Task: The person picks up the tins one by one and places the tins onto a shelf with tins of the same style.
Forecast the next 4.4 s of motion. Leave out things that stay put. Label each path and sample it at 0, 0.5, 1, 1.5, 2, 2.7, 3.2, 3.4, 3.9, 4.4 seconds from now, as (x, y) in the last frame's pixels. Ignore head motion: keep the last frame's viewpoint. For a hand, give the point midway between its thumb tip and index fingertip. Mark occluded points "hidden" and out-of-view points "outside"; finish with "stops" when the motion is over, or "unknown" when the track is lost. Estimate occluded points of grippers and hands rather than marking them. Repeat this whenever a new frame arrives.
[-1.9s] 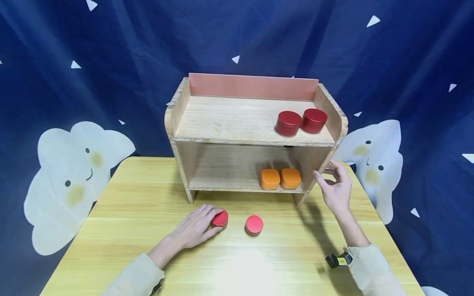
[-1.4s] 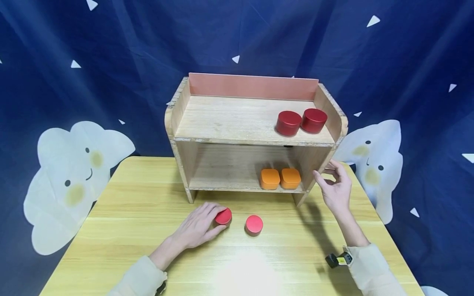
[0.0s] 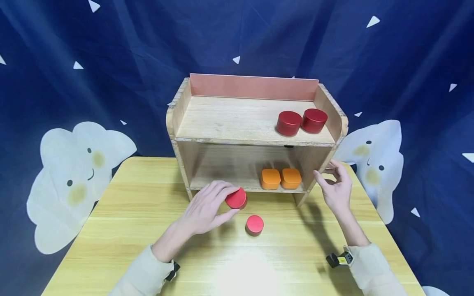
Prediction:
round red tin: (236, 199) (243, 192) (249, 182) (259, 168) (260, 151) (262, 131) (262, 128) (263, 126) stops
left hand: (237, 200) (244, 195) (250, 184) (259, 170) (261, 152) (264, 129) (264, 125) (265, 123) (266, 121) (262, 124)

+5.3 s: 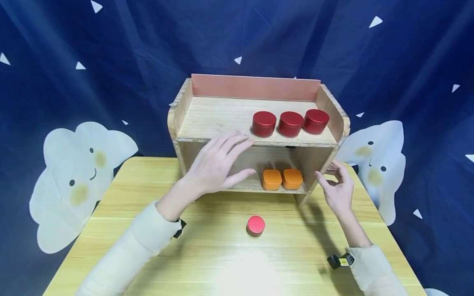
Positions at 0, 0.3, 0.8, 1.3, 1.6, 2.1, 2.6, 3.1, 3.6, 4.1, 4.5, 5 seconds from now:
round red tin: (256, 226) (256, 226) (256, 226) (256, 226) (256, 226) (256, 226) (257, 226) (256, 226) (254, 226) (252, 225) (249, 220) (247, 216)
left hand: (253, 156) (252, 172) (254, 200) (255, 218) (257, 224) (260, 229) (259, 229) (259, 228) (257, 229) (254, 227) (251, 222) (248, 218)

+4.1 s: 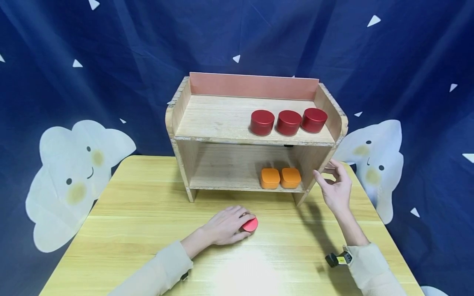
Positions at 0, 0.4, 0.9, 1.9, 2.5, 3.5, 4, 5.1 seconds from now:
round red tin: (250, 224) (247, 219) (245, 215) (239, 195) (236, 179) (231, 157) (230, 145) (233, 126)
left hand: (252, 226) (249, 221) (247, 217) (241, 197) (236, 180) (232, 157) (232, 144) (235, 124)

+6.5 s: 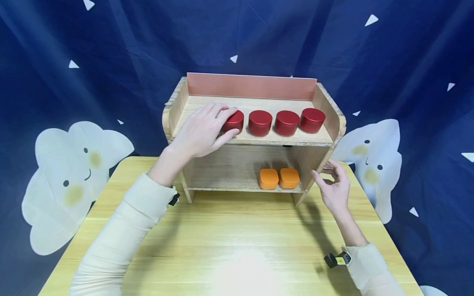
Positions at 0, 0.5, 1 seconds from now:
left hand: (235, 119) (225, 123) (216, 138)

